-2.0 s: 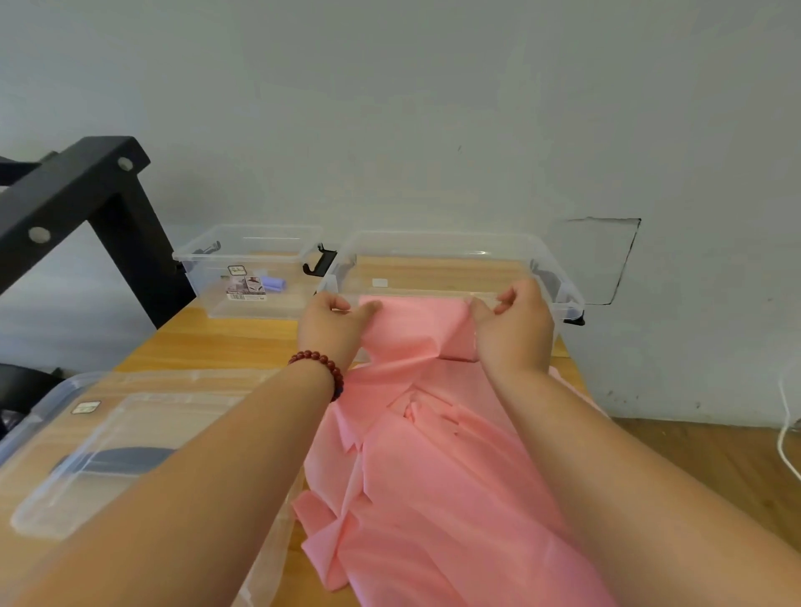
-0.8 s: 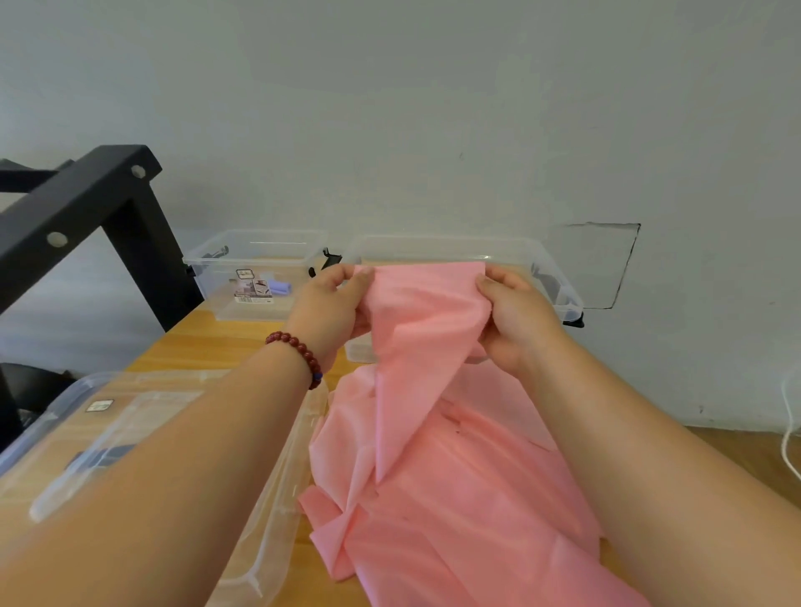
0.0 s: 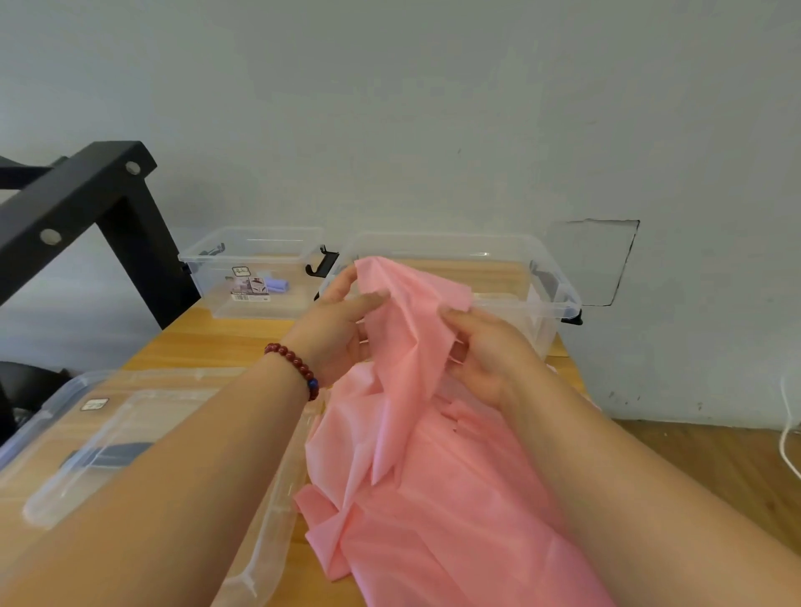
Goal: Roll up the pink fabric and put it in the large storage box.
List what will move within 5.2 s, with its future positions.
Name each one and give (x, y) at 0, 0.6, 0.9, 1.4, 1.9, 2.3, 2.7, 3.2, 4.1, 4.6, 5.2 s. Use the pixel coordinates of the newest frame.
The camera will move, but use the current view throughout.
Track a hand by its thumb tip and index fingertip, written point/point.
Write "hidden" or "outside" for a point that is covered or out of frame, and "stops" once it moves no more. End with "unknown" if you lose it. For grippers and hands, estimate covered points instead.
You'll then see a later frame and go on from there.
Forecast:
pink fabric strip: (411, 338) (425, 337) (411, 334) (444, 327) (435, 345) (430, 358) (434, 367) (433, 343) (429, 376) (420, 357) (419, 361)
left hand: (390, 297)/(389, 268) (379, 264)/(387, 268) (385, 284)/(365, 230) (379, 277)/(380, 259) (373, 291)/(370, 263) (377, 297)/(351, 292) (399, 340)/(401, 340) (387, 301)/(387, 285) (394, 323)/(395, 338) (380, 289)/(388, 281) (365, 297)/(358, 292)
right hand: (432, 314)/(432, 310) (462, 258)/(425, 292) (415, 302)/(415, 314) (471, 266)/(469, 254) (468, 283)/(474, 259) (475, 294)/(497, 288) (442, 312)/(447, 325) (448, 296)/(449, 278) (441, 333)/(445, 349) (434, 313)/(434, 316) (462, 292)/(483, 297)

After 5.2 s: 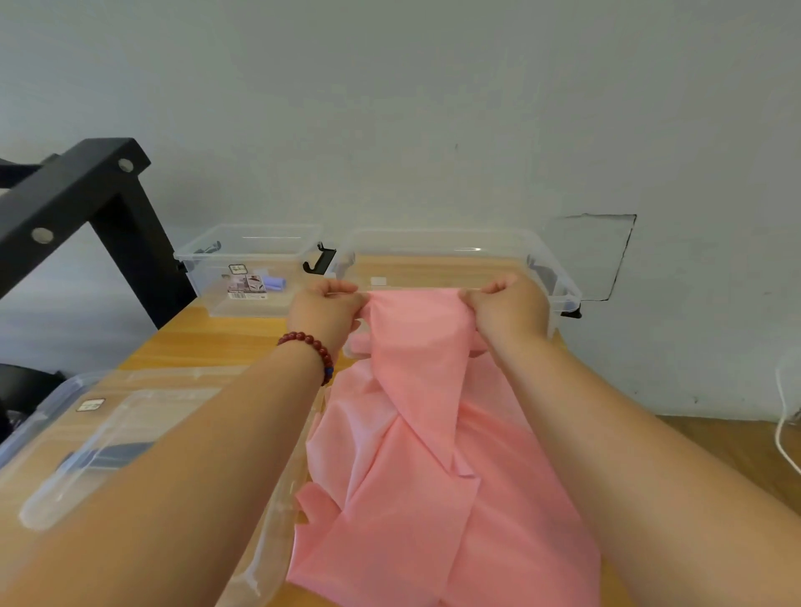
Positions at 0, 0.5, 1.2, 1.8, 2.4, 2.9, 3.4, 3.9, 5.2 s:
pink fabric strip: (419, 357) (429, 371) (418, 371) (422, 382) (414, 384) (413, 393) (398, 367) (414, 382) (392, 388)
left hand: (364, 294)/(357, 289) (391, 333)/(388, 332) (374, 297)/(369, 279) (387, 328)/(386, 332) (376, 301)/(363, 285) (384, 347)/(380, 354) (374, 283)/(377, 254) (394, 342)/(389, 350) (360, 307)/(334, 291)
right hand: (462, 287)/(483, 292) (456, 305)/(457, 322) (464, 285)/(473, 286) (464, 293)/(459, 301) (456, 287)/(483, 278) (451, 332)/(448, 336) (443, 308)/(439, 308) (464, 301)/(474, 306) (452, 311)/(462, 306)

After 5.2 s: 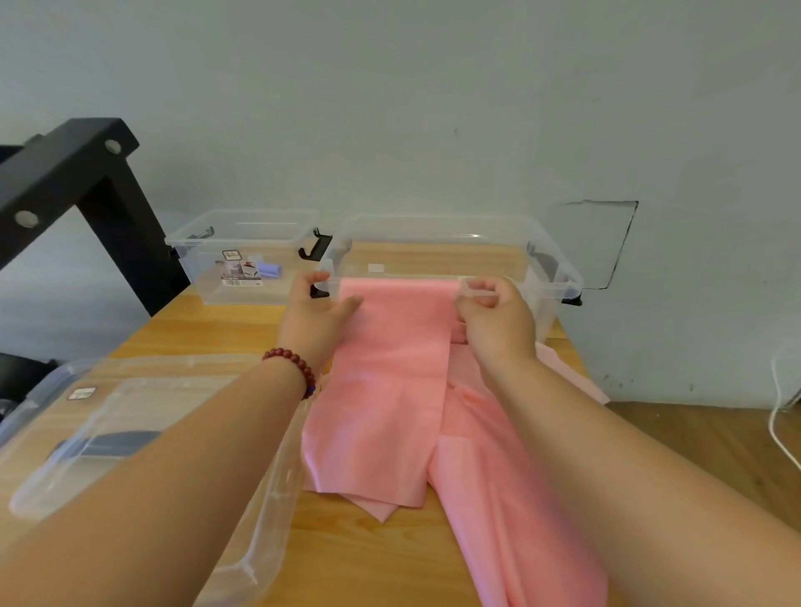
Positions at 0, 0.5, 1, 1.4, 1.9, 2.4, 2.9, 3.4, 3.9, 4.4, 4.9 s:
pink fabric strip: (390, 375) (394, 369) (414, 348) (412, 352) (417, 355) (421, 360) (421, 361) (422, 351) (419, 346) (422, 341) (420, 338)
left hand: (358, 293)/(330, 277) (356, 298)/(365, 305) (377, 280)/(343, 260) (370, 319)/(340, 273) (379, 342)/(380, 341) (381, 396)/(388, 386) (392, 439)/(398, 412) (376, 383)/(384, 391) (358, 365)/(363, 356) (364, 363)/(377, 359) (367, 368)/(375, 363)
right hand: (451, 297)/(462, 292) (455, 281)/(455, 305) (452, 266)/(479, 245) (446, 315)/(488, 264) (444, 341)/(485, 278) (466, 389)/(442, 365) (439, 440)/(434, 423) (448, 395)/(446, 393) (454, 373)/(451, 362) (471, 363)/(473, 363) (463, 375)/(456, 366)

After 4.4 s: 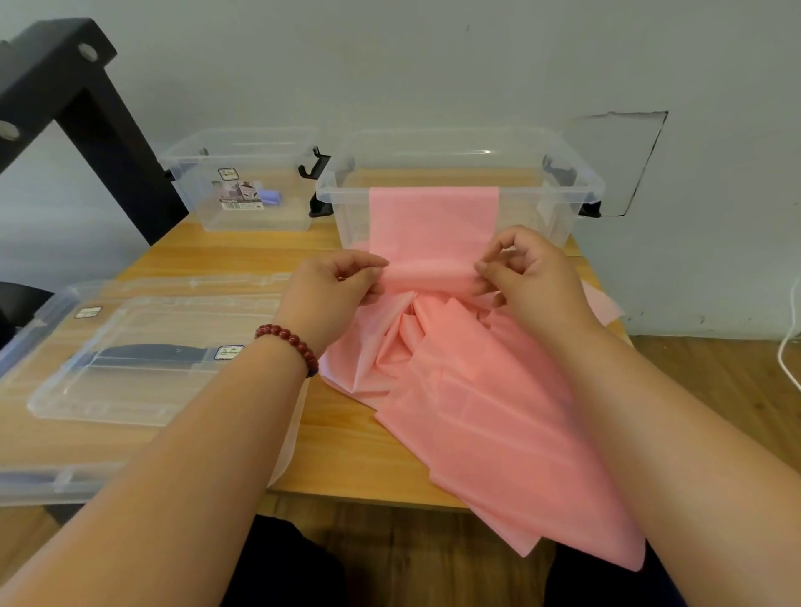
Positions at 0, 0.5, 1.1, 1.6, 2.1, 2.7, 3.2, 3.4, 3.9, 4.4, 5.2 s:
left hand: (371, 270)/(385, 264) (375, 275)/(383, 268) (381, 272)/(383, 280) (385, 262)/(390, 269) (382, 280)/(387, 267) (371, 267)/(376, 263) stops
right hand: (483, 268)/(485, 265) (474, 282)/(467, 271) (470, 276)/(469, 276) (469, 274)/(467, 264) (476, 273)/(475, 271) (476, 271)/(480, 270) (473, 275)/(476, 274) (476, 274)/(476, 265) (476, 271)/(477, 269) (474, 272)/(476, 269) (476, 281)/(480, 266)

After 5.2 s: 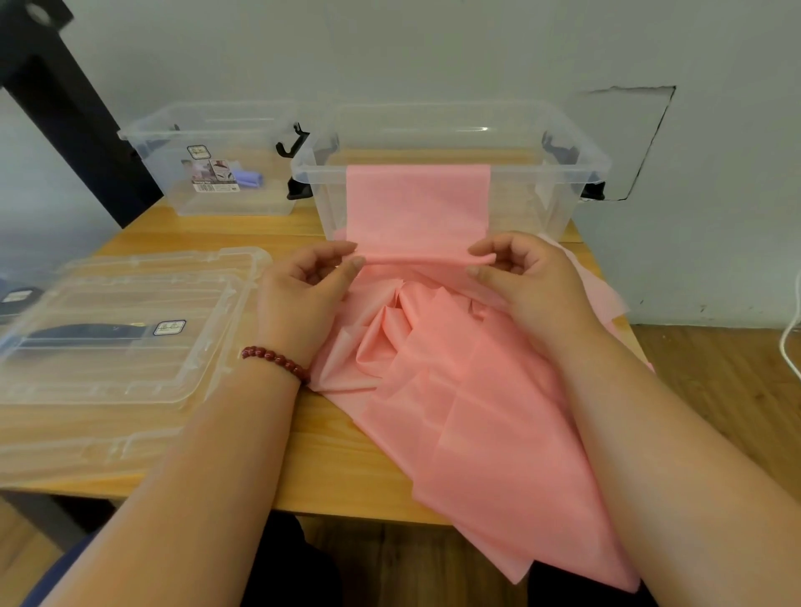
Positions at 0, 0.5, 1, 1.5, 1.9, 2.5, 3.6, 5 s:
left hand: (355, 254)/(355, 244) (345, 252)/(351, 247) (344, 232)/(351, 232) (347, 216)/(353, 205) (341, 211)/(345, 202) (345, 213)/(349, 208) (340, 219)/(339, 210) (343, 223)/(342, 206)
right hand: (466, 268)/(471, 252) (467, 247)/(465, 245) (467, 242)/(466, 235) (467, 235)/(467, 228) (460, 224)/(462, 223) (459, 218)/(459, 209) (471, 213)/(478, 202) (467, 218)/(475, 213)

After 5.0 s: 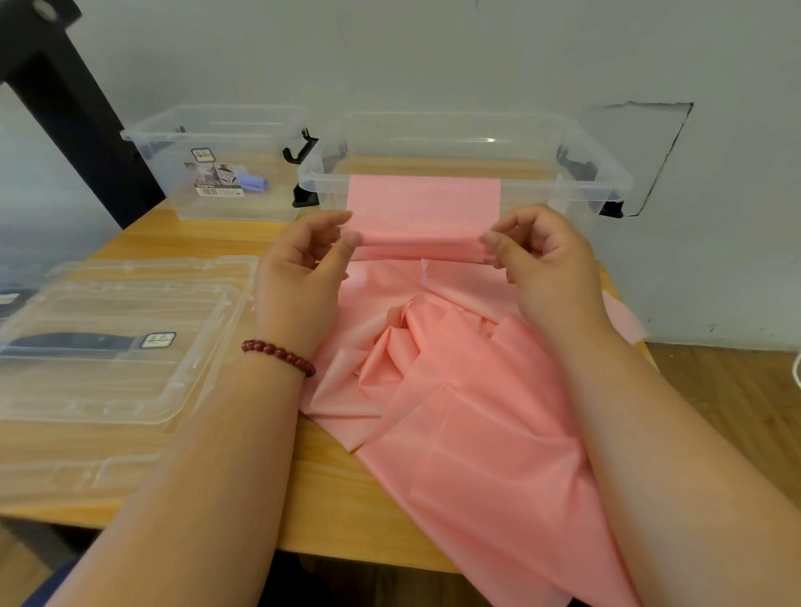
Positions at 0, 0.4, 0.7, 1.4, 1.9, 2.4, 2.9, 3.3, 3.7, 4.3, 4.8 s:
right hand: (483, 234)/(491, 229) (482, 232)/(482, 229) (487, 231)/(492, 227) (485, 228)/(491, 206) (487, 233)/(489, 216) (496, 227)/(497, 224) (488, 230)/(491, 228) (476, 238)/(485, 223) (484, 234)/(487, 233) stops

